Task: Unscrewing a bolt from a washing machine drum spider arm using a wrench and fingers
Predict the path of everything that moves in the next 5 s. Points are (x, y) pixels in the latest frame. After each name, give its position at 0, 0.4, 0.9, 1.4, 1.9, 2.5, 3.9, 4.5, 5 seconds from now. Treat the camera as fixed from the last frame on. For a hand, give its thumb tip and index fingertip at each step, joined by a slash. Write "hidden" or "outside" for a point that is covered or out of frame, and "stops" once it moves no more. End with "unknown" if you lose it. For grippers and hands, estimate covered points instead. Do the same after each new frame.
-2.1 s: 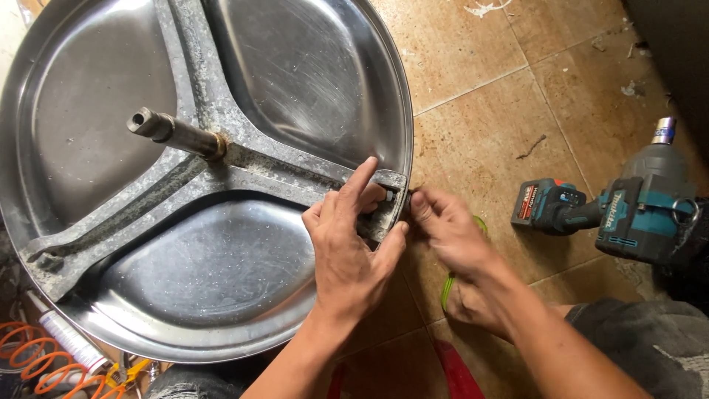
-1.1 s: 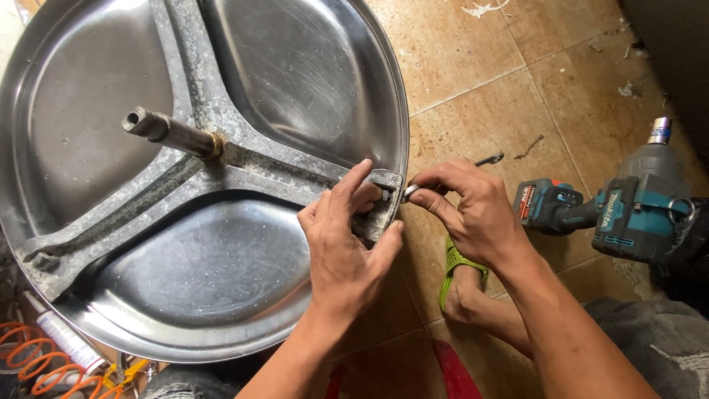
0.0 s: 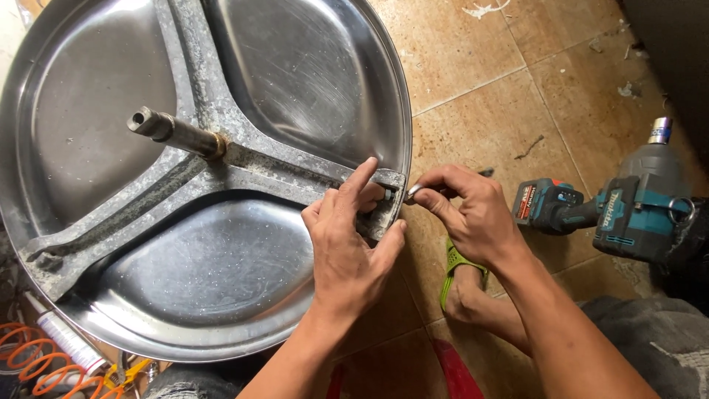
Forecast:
small steel wrench: (445, 185) (410, 250) (455, 186) (467, 157) (408, 245) (452, 174) (428, 190) (461, 181) (428, 191)
right hand: (415, 196)/(415, 191) (414, 196)/(398, 221) (422, 194)/(420, 189) (413, 199)/(415, 184) (413, 192)/(398, 217) (412, 195)/(413, 190) (414, 194)/(407, 196) (420, 193)/(418, 188) (413, 195)/(407, 191)

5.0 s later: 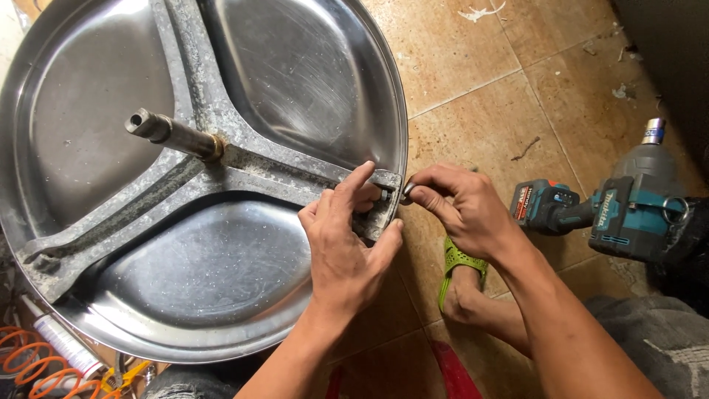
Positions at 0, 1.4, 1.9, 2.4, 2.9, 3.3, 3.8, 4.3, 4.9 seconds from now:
small steel wrench: (427, 192) (429, 193) (402, 274) (437, 195) (435, 187) (413, 202) (413, 278) (425, 200) (405, 273)
left hand: (397, 228)/(370, 163) (396, 225)/(368, 163) (393, 224)/(366, 167) (392, 222)/(375, 186) (398, 223)/(381, 196) stops
right hand: (411, 195)/(406, 192) (413, 198)/(408, 191) (410, 198)/(397, 227) (413, 203)/(407, 197) (414, 197)/(409, 192) (410, 202)/(405, 208) (420, 196)/(404, 224) (410, 193)/(405, 203) (413, 191)/(396, 224)

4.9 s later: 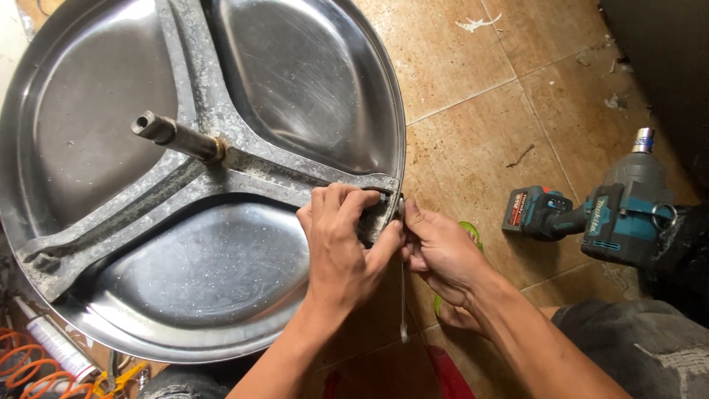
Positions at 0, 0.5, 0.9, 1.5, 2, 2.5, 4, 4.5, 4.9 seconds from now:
small steel wrench: (403, 275) (420, 211) (427, 217) (431, 270) (424, 204) (422, 246) (425, 201) (413, 203) (415, 266)
spider arm bolt: (390, 199) (396, 203) (408, 204) (408, 202) (406, 200) (399, 200) stops
left hand: (401, 226)/(381, 202) (402, 232)/(384, 206) (411, 229)/(396, 203) (411, 231)/(394, 200) (413, 232)/(392, 201) (407, 229)/(389, 202) stops
right hand: (413, 194)/(396, 226) (421, 197)/(409, 201) (426, 207)/(415, 218) (435, 201)/(422, 224) (419, 192)/(412, 203) (418, 190)/(404, 217) (418, 193)/(409, 198) (416, 188)/(404, 211) (416, 194)/(404, 223)

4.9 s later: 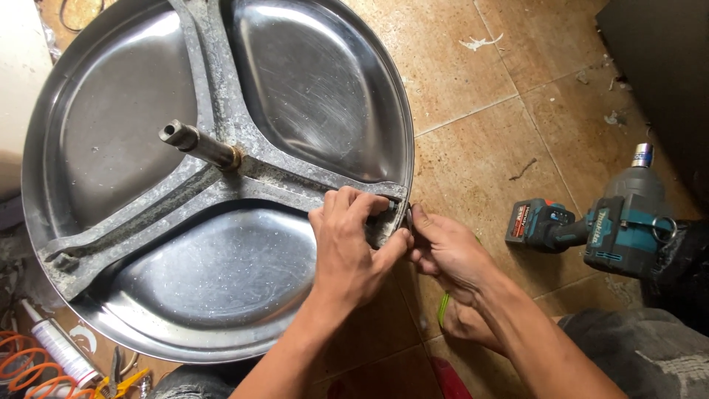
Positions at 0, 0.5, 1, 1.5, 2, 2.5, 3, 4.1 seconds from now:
small steel wrench: (417, 272) (420, 207) (414, 246) (421, 211) (410, 208) (407, 248) (430, 201) (400, 258)
right hand: (418, 200)/(406, 229) (412, 195)/(409, 209) (413, 191)/(401, 223) (418, 196)/(414, 210) (407, 192)/(401, 210) (417, 193)/(406, 227) (422, 193)/(413, 197) (413, 195)/(395, 226)

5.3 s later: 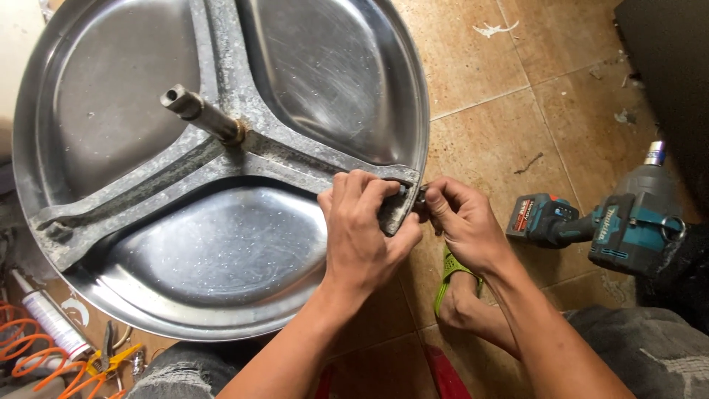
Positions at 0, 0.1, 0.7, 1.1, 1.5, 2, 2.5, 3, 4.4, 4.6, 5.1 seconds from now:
small steel wrench: (424, 202) (426, 216) (423, 203) (419, 249) (437, 200) (427, 201) (422, 201) (424, 258) (420, 194) (417, 198) (429, 203)
left hand: (417, 219)/(399, 191) (416, 219)/(399, 192) (416, 219)/(400, 194) (413, 219)/(397, 194) (409, 236)/(400, 190) (412, 231)/(403, 192) (412, 225)/(403, 195) (413, 223)/(402, 193) stops
right hand: (429, 187)/(419, 206) (429, 186)/(418, 205) (425, 183)/(412, 201) (426, 185)/(407, 213) (439, 186)/(433, 201) (427, 183)/(420, 200) (430, 180)/(419, 207) (428, 185)/(416, 218) (426, 175)/(416, 195) (429, 172)/(414, 206) (440, 179)/(427, 200)

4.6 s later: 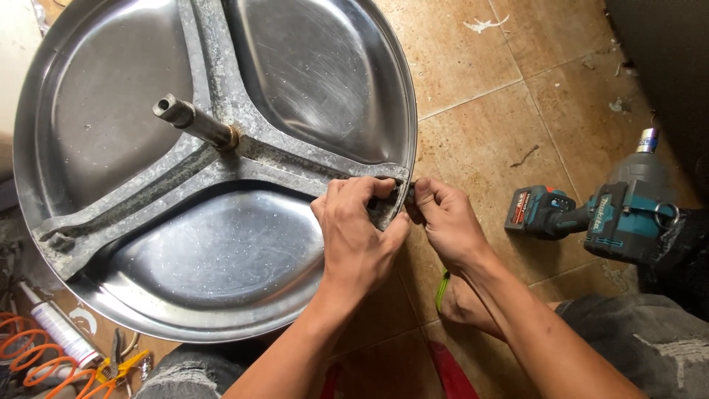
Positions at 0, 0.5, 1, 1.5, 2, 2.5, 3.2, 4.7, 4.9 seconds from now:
small steel wrench: (411, 197) (423, 202) (422, 191) (415, 195) (421, 215) (421, 189) (420, 233) (416, 192) (413, 193)
right hand: (421, 171)/(408, 205) (433, 177)/(421, 199) (421, 181)/(415, 191) (423, 176)/(410, 202) (428, 180)/(416, 203) (417, 180)/(411, 186) (414, 179)/(405, 204) (416, 180)/(410, 190) (414, 179)/(407, 192)

